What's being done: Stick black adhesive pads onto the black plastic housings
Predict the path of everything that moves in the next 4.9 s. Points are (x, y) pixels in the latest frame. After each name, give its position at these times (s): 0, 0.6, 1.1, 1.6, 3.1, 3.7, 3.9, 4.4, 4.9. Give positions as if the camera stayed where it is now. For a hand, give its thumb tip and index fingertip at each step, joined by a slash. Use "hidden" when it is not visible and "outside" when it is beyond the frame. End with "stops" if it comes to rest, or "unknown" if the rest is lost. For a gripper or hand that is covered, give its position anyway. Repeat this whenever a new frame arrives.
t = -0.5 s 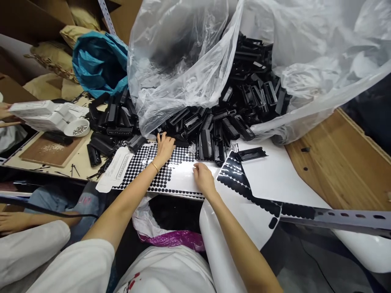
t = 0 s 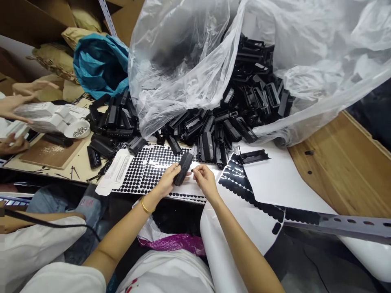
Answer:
black plastic housing: (183, 168) (191, 182) (193, 179) (197, 185) (197, 188) (202, 191) (204, 193) (202, 192) (206, 197)
left hand: (183, 165)/(184, 170) (192, 179)/(193, 180) (194, 176)/(194, 175) (197, 181)/(198, 181) (198, 180)/(200, 185) (205, 184)/(207, 185) (207, 186)/(208, 187) (205, 186)/(207, 187) (209, 191)/(211, 192)
right hand: (193, 168)/(194, 172) (195, 180)/(196, 184) (195, 181)/(197, 186) (206, 184)/(209, 189) (209, 184)/(209, 190) (211, 188)/(212, 196) (209, 188)/(210, 195) (208, 189)/(208, 196) (270, 217)/(273, 219)

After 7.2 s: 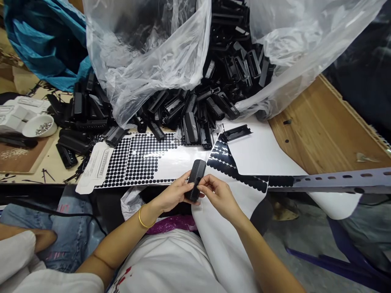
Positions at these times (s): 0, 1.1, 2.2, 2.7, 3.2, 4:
white backing sheet with oblong black pads: (235, 195) (235, 195) (228, 186) (286, 142) (264, 149) (270, 143)
black plastic housing: (236, 133) (236, 133) (236, 133) (245, 125) (230, 132) (215, 138)
left hand: (197, 182)/(201, 170) (191, 193)/(190, 170) (177, 136)/(180, 145) (243, 130)/(252, 128) (231, 111)/(230, 106) (308, 73)/(302, 82)
right hand: (198, 184)/(200, 188) (196, 183)/(203, 181) (261, 122)/(258, 129) (375, 122)/outside (249, 135)/(254, 124) (254, 132)/(257, 124)

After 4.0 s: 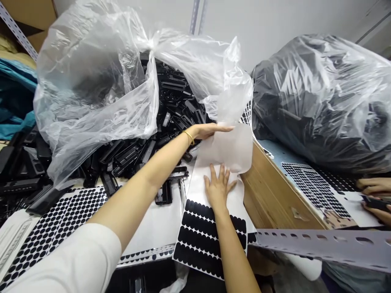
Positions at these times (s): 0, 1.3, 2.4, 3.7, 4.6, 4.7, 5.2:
white backing sheet with oblong black pads: (217, 191) (208, 186) (196, 214) stops
half-used sheet of round black pads: (150, 224) (150, 224) (119, 230) (125, 232) (123, 228) stops
left hand: (230, 130)/(230, 134) (227, 154)/(229, 143) (110, 240)/(111, 213) (134, 236)/(135, 207) (132, 171)/(128, 156) (134, 168)/(130, 154) (114, 204)/(119, 192)
right hand: (207, 175)/(209, 165) (191, 174)/(192, 167) (172, 239)/(169, 217) (171, 189)/(169, 181) (154, 215)/(156, 204) (151, 219)/(153, 208) (137, 237)/(135, 232)

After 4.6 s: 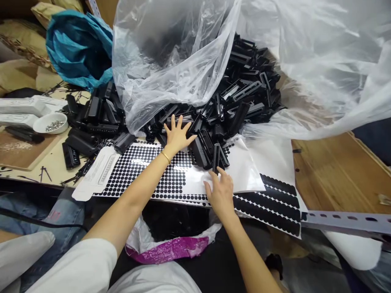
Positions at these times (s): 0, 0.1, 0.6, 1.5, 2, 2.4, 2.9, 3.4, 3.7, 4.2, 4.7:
black plastic housing: hidden hidden (177, 147) (189, 170) (196, 197) (195, 199) (194, 199) (222, 205) (225, 207) (213, 197) (202, 203)
left hand: (194, 137)/(190, 124) (195, 135)/(191, 123) (175, 162)/(178, 154) (194, 172)/(189, 172) (199, 187)/(201, 188) (198, 188)/(200, 186) (198, 189)/(200, 189) (226, 192)/(228, 199) (228, 194)/(229, 202) (216, 195)/(216, 191) (202, 202)/(206, 198)
right hand: (212, 178)/(212, 170) (206, 181)/(207, 173) (197, 190)/(194, 187) (187, 190)/(188, 194) (200, 197)/(200, 202) (199, 197)/(198, 202) (199, 200)/(199, 204) (241, 211)/(236, 207) (238, 218)/(234, 214) (237, 214)/(232, 214) (204, 209)/(205, 216)

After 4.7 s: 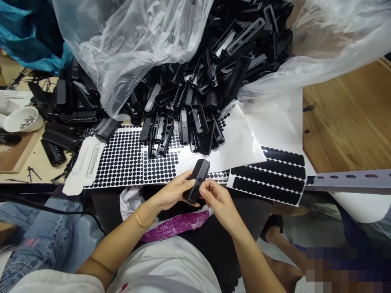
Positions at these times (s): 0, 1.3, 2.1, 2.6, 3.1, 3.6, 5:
black plastic housing: (197, 181) (193, 177) (190, 175) (183, 213) (183, 213) (183, 213) hidden
black plastic housing: (166, 140) (166, 140) (166, 140) (168, 135) (182, 166) (186, 173) (220, 189)
left hand: (198, 180)/(203, 175) (196, 192)/(200, 164) (194, 191)/(197, 170) (175, 143)/(171, 142) (181, 163)/(184, 162) (186, 170)/(188, 168) (225, 173)/(229, 179)
right hand: (200, 186)/(202, 194) (194, 184)/(195, 190) (210, 179)/(214, 168) (180, 174)/(178, 174) (191, 168)/(192, 172) (192, 171)/(192, 175) (240, 186)/(238, 181)

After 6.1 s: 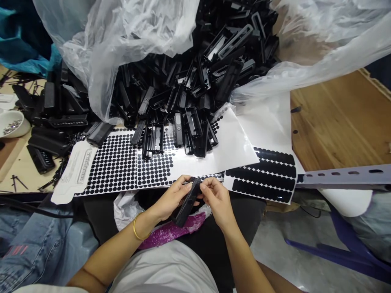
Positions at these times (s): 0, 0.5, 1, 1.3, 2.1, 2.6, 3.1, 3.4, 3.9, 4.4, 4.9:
black plastic housing: (188, 201) (186, 201) (185, 203) (176, 205) hidden hidden hidden hidden hidden hidden hidden
black plastic housing: (158, 138) (158, 138) (158, 138) (158, 138) (181, 172) (185, 175) (218, 183) (209, 182) (188, 176) (187, 176) (186, 174)
left hand: (195, 182)/(196, 183) (199, 190)/(196, 182) (195, 193)/(194, 182) (177, 166)/(176, 157) (177, 170)/(182, 170) (183, 174)/(185, 176) (216, 177)/(215, 183) (210, 176)/(210, 180) (191, 176)/(194, 169) (189, 177)/(193, 166) (190, 188)/(191, 159)
right hand: (200, 183)/(203, 189) (198, 182)/(199, 187) (194, 186)/(195, 183) (188, 192)/(187, 191) (186, 170)/(187, 174) (190, 173)/(189, 177) (238, 185)/(238, 178) (228, 189)/(227, 194) (193, 182)/(197, 188) (189, 181)/(192, 186) (188, 178)/(190, 183)

